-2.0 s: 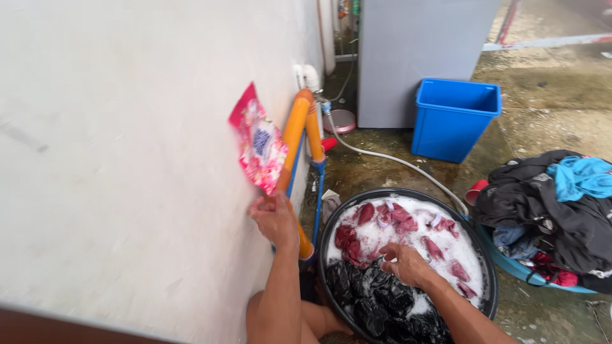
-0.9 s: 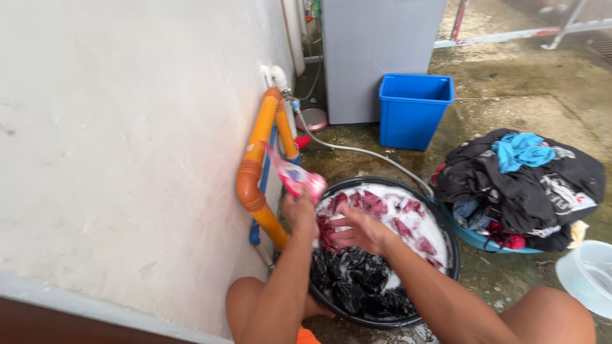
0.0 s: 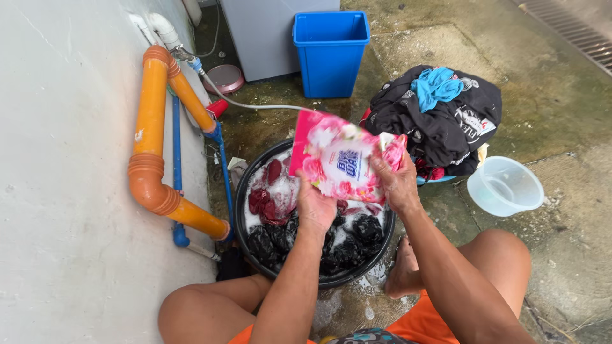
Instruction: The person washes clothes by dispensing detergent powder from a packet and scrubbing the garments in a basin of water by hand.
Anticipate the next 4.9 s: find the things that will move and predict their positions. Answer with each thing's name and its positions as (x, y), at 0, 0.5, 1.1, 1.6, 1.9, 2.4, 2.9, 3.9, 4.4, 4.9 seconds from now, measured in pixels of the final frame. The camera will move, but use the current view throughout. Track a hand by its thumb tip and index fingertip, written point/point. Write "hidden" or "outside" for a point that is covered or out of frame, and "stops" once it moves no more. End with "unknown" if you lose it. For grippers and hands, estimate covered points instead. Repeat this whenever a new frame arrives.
pink detergent packet: (347, 161) (332, 171) (326, 175) (334, 173) (336, 172) (376, 152) (255, 138) (97, 131) stops
left hand: (304, 171)/(320, 162) (303, 186)/(315, 175) (299, 190)/(313, 176) (301, 188)/(310, 174) (305, 183)/(316, 169) (296, 178)/(303, 170) (250, 219)/(257, 209) (273, 181)/(282, 178) (289, 170)/(301, 173) (282, 182)/(289, 185)
right hand: (373, 159)/(379, 143) (357, 169)/(362, 152) (350, 176)/(356, 156) (361, 176)/(366, 156) (363, 174)/(368, 155) (383, 161)/(367, 155) (283, 145)/(262, 158) (294, 175)/(284, 185) (314, 190)/(311, 200) (308, 188)/(302, 188)

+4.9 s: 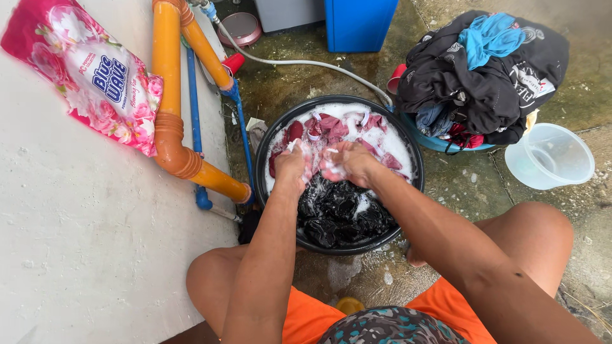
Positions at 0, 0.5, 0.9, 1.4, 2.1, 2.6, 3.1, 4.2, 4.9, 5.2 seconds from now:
maroon garment with white trim: (325, 134) (325, 134) (325, 134) (325, 134) (325, 134) (325, 154) (319, 149) (318, 147) (317, 140) (317, 140)
wet black garment: (337, 210) (337, 210) (337, 210) (337, 210) (337, 210) (337, 210) (337, 210) (337, 210) (354, 182) (365, 197)
left hand: (299, 147)/(306, 151) (357, 193)/(360, 197) (379, 170)/(383, 166) (309, 151)/(307, 144) (298, 105)/(297, 98) (320, 183)/(305, 174) (316, 175)/(305, 175) (306, 174)/(289, 165) (340, 218)/(318, 193) (330, 230)/(328, 198)
right hand: (328, 155)/(321, 154) (365, 193)/(364, 189) (401, 170)/(398, 166) (347, 147)/(338, 136) (364, 86)/(354, 80) (355, 181)/(355, 174) (350, 163)/(352, 165) (342, 167)/(349, 144) (348, 232)/(334, 197) (352, 225)/(336, 200)

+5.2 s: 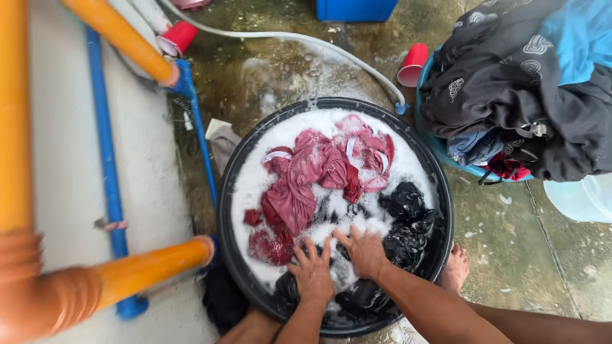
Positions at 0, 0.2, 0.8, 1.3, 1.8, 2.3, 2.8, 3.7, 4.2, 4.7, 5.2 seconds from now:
wet black garment: (382, 253) (372, 252) (335, 245) (356, 244) (356, 234) (356, 232) (420, 243) stops
blue patterned garment: hidden hidden hidden hidden hidden hidden (344, 238) (336, 214) (331, 212) (346, 215) (343, 199)
left hand: (330, 280)/(326, 233) (319, 276)/(319, 240) (299, 234)/(291, 210) (334, 288)/(335, 280) (326, 280)/(314, 265) (333, 286)/(329, 279) (336, 226)/(340, 236) (324, 236)/(314, 199) (331, 242)/(333, 223) (264, 250)/(267, 234) (245, 236)/(252, 206)
right hand: (356, 262)/(336, 228) (349, 254)/(345, 242) (348, 235)/(335, 206) (363, 301)/(357, 285) (407, 209)/(404, 209) (380, 278)/(378, 271) (356, 270)/(352, 259) (379, 252)/(380, 235) (356, 243)/(347, 256) (479, 186)/(449, 193) (466, 173)/(460, 173)

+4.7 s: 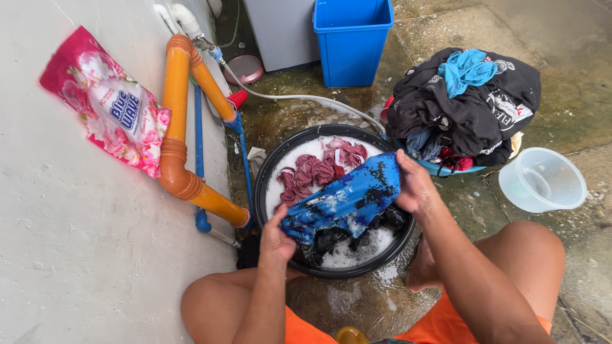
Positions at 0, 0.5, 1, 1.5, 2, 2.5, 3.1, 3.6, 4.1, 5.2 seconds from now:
pink detergent packet: (113, 107) (113, 107) (113, 107) (113, 107) (113, 107) (108, 105) (207, 149) (265, 183) (264, 180) (381, 156)
blue patterned garment: (342, 201) (338, 190) (340, 208) (326, 219) (312, 224) stops
left hand: (285, 207)/(287, 201) (274, 194)/(279, 179) (290, 187)/(292, 172) (295, 245)/(284, 228) (229, 175)/(212, 171) (165, 155)/(137, 157) (181, 127)/(154, 112) (254, 188)/(246, 183) (255, 186)/(253, 186) (330, 188)/(343, 185)
right hand: (403, 152)/(388, 157) (403, 152)/(399, 152) (392, 198)/(386, 182) (393, 200)/(390, 188) (330, 198)/(328, 197) (300, 204)/(297, 201) (272, 188)/(270, 192) (321, 192)/(318, 196) (329, 211)/(326, 216) (401, 170)/(400, 165)

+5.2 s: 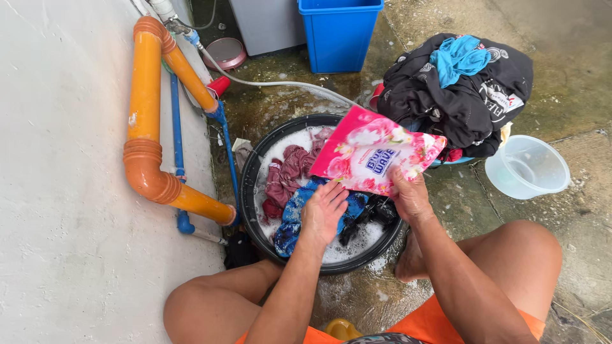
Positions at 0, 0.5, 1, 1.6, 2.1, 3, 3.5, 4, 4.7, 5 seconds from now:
pink detergent packet: (377, 155) (371, 160) (372, 152) (374, 153) (365, 165) (356, 168) (389, 159) (395, 154) (328, 145) (319, 143)
left hand: (322, 187)/(335, 183) (327, 188)/(327, 184) (343, 189)/(342, 186) (346, 185)/(349, 189) (350, 194)/(345, 198) (351, 193)/(346, 194) (340, 175)/(340, 172) (310, 190)/(308, 188) (323, 203)/(315, 186) (339, 209)/(314, 183)
right hand: (396, 168)/(395, 162) (391, 172)/(390, 161) (393, 166)/(387, 158) (389, 169)/(380, 160) (396, 166)/(374, 158) (381, 164)/(355, 161) (421, 174)/(389, 169) (430, 167)/(396, 162) (362, 155)/(334, 154) (350, 154)/(330, 147)

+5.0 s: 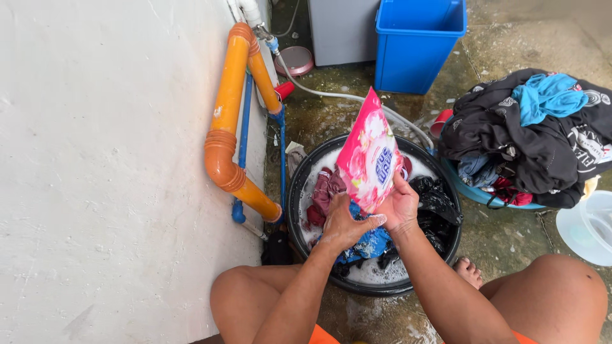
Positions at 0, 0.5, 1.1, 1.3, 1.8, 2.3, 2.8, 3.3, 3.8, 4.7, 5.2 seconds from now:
pink detergent packet: (371, 156) (376, 148) (386, 158) (379, 156) (302, 142) (189, 94) (177, 104) (177, 104) (177, 104) hidden hidden
blue patterned garment: (367, 241) (367, 241) (367, 241) (367, 241) (367, 241) (367, 241) (367, 241) (364, 229) (364, 234) (374, 266) (369, 243)
left hand: (380, 223)/(358, 194) (361, 205)/(352, 190) (352, 196)/(348, 185) (342, 193)/(342, 187) (300, 188)/(299, 184) (257, 167)/(266, 170) (283, 190)/(288, 189) (342, 230)/(334, 226) (360, 215)/(348, 207) (376, 266)/(369, 260) (363, 239)/(365, 247)
right hand: (399, 171)/(378, 161) (386, 182)/(378, 155) (399, 153)/(398, 140) (400, 132)/(399, 129) (322, 104)/(322, 110) (207, 47)/(207, 51) (245, 124)/(257, 95) (398, 236)/(401, 227) (377, 238)/(384, 237) (392, 273)/(391, 259) (385, 246)/(379, 245)

